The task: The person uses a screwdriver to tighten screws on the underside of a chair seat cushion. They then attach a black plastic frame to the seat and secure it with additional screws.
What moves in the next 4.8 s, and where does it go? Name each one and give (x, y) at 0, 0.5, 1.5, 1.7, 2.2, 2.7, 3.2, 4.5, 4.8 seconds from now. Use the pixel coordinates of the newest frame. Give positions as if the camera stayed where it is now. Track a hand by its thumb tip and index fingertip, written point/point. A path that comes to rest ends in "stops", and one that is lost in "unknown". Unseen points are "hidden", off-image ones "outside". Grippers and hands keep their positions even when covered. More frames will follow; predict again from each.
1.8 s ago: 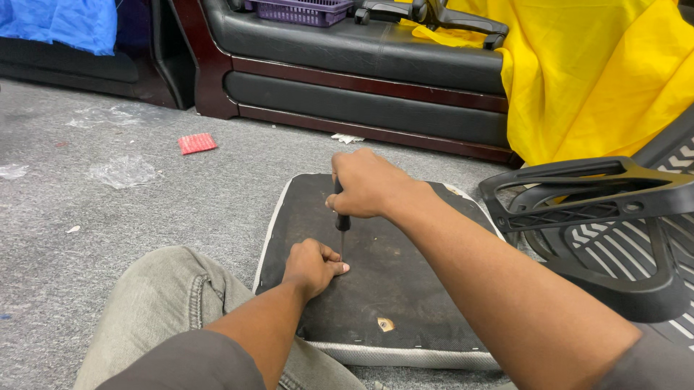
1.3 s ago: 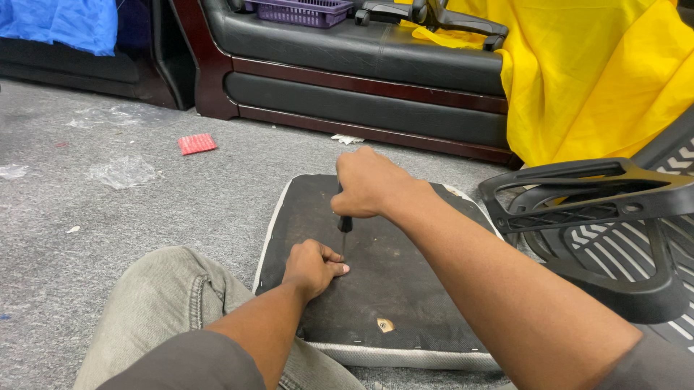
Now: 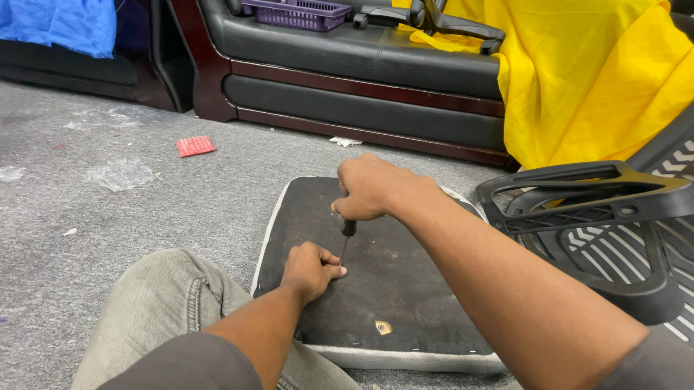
right hand: (339, 212)/(352, 194) (343, 207)/(365, 204) (346, 208)/(347, 182) (338, 208)/(350, 187) (349, 208)/(351, 189) (345, 211)/(366, 206) (336, 208)/(369, 213) (345, 210)/(349, 193) (351, 211)/(347, 196)

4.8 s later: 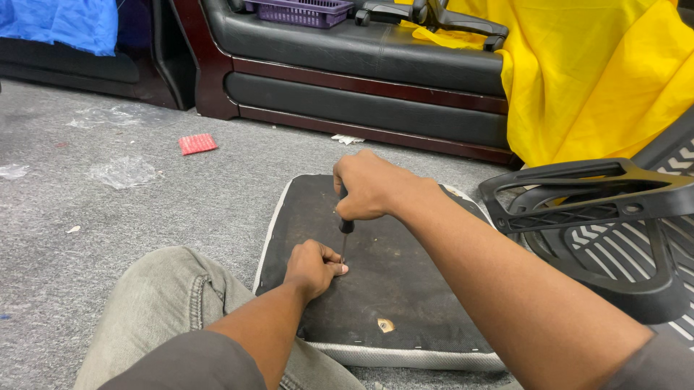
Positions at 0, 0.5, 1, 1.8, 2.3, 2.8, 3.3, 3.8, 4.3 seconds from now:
right hand: (352, 210)/(349, 195) (341, 208)/(359, 198) (342, 212)/(353, 192) (335, 207)/(355, 193) (335, 208)/(354, 191) (338, 204)/(347, 181) (339, 205)/(346, 182) (349, 204)/(362, 200) (350, 207)/(353, 191)

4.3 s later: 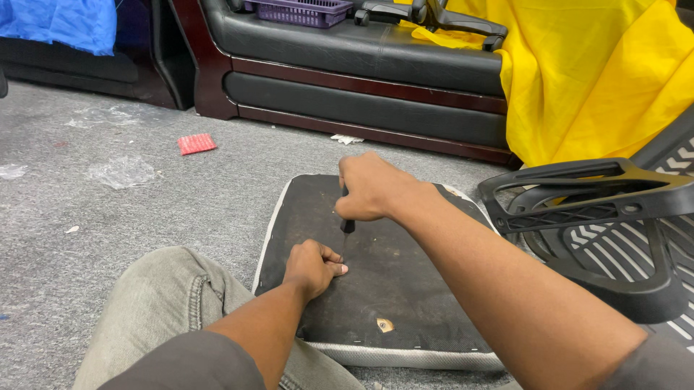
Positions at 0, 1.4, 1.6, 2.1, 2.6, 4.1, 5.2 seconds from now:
right hand: (350, 207)/(353, 191) (345, 206)/(348, 183) (331, 203)/(351, 190) (349, 204)/(368, 203) (348, 207)/(352, 194) (349, 208)/(356, 188) (358, 207)/(371, 207)

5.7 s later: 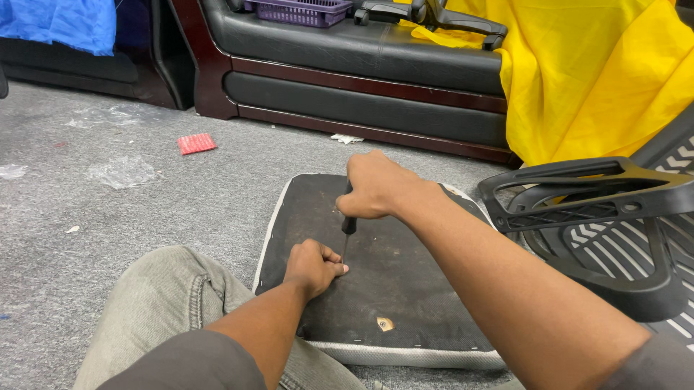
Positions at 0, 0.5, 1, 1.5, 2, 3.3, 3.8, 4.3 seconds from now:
right hand: (350, 204)/(373, 206) (343, 205)/(359, 197) (334, 208)/(357, 203) (333, 207)/(350, 190) (332, 201)/(363, 205) (346, 202)/(359, 188) (346, 203)/(362, 193) (336, 201)/(355, 188)

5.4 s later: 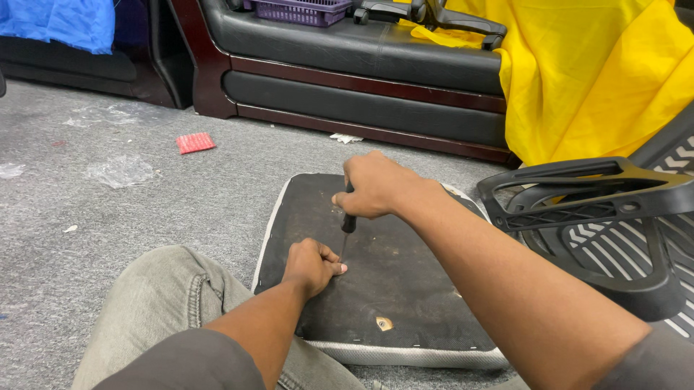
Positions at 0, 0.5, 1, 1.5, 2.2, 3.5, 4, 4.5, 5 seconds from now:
right hand: (339, 204)/(359, 192) (343, 204)/(358, 189) (333, 204)/(360, 199) (341, 201)/(358, 199) (351, 199)/(356, 179) (354, 208)/(355, 195) (344, 207)/(367, 205) (350, 209)/(361, 199) (362, 206)/(360, 190)

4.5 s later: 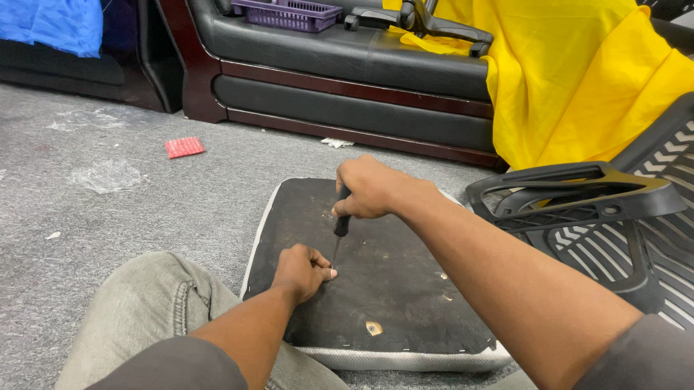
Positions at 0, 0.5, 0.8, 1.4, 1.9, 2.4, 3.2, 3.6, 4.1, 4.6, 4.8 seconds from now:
black-handled screwdriver: (342, 225) (343, 226) (342, 227) (343, 229) (336, 225) (338, 220) (340, 227) (339, 226) (418, 220) (457, 261) (461, 265)
left hand: (333, 273)/(327, 271) (335, 272)/(328, 268) (335, 272)/(328, 267) (336, 273)/(329, 266) (337, 264)/(330, 256) (336, 264)/(329, 258) (338, 264)/(330, 260) (336, 262)/(329, 258) (338, 263)/(332, 262) stops
right hand: (340, 213)/(352, 203) (353, 211)/(351, 194) (347, 215)/(352, 203) (341, 212)/(349, 194) (321, 203)/(352, 200) (335, 197)/(353, 192) (339, 210)/(365, 219) (331, 203)/(353, 202) (431, 211)/(439, 214) (466, 285)/(485, 273) (470, 289)/(488, 277)

